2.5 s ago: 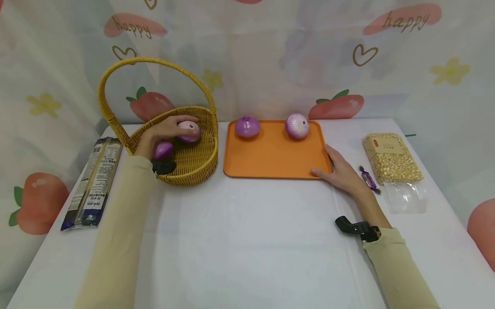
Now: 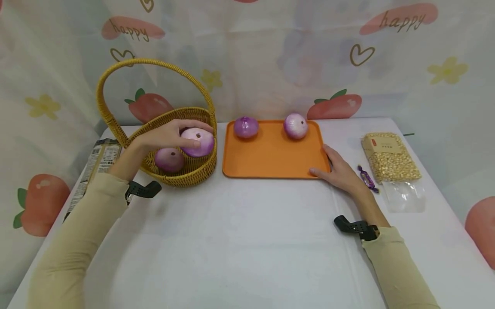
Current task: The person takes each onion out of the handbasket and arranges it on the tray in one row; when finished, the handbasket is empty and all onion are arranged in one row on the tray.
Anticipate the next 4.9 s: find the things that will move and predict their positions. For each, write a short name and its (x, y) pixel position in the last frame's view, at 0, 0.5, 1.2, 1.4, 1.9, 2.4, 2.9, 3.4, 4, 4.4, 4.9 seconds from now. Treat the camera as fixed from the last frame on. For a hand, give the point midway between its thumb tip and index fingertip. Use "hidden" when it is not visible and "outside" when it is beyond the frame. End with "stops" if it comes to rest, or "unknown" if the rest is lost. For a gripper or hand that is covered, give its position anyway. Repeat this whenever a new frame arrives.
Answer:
peeled purple onion: (197, 142) (227, 153) (248, 152) (246, 149) (244, 149) (248, 153) stops
left hand: (215, 139) (245, 149) (263, 143) (260, 141) (258, 142) (263, 148) (262, 148) (268, 165) (220, 179) (191, 159) (183, 142)

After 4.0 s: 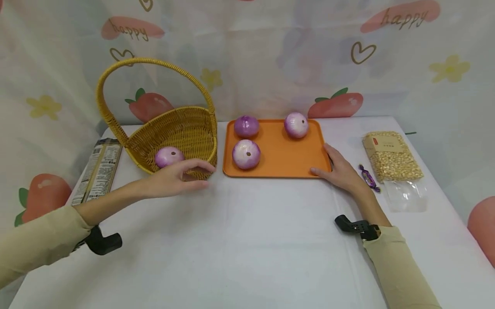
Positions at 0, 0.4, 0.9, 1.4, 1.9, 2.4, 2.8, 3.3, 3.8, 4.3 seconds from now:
peeled purple onion: (169, 159) (169, 159) (169, 159) (169, 159) (171, 160) (171, 160) (171, 162) (171, 161) (170, 158) (160, 146)
left hand: (220, 179) (191, 159) (183, 141) (185, 148) (186, 154) (188, 158) (189, 161) (191, 161) (189, 160) (178, 145)

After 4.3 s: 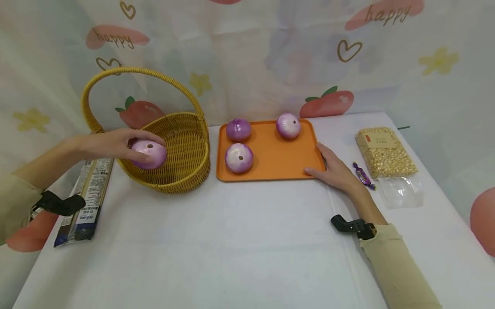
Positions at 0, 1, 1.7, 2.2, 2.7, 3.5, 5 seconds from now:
peeled purple onion: (148, 154) (205, 176) (237, 171) (267, 156) (286, 149) (291, 152) (290, 156)
left hand: (168, 152) (222, 172) (252, 167) (282, 152) (299, 146) (306, 148) (304, 150)

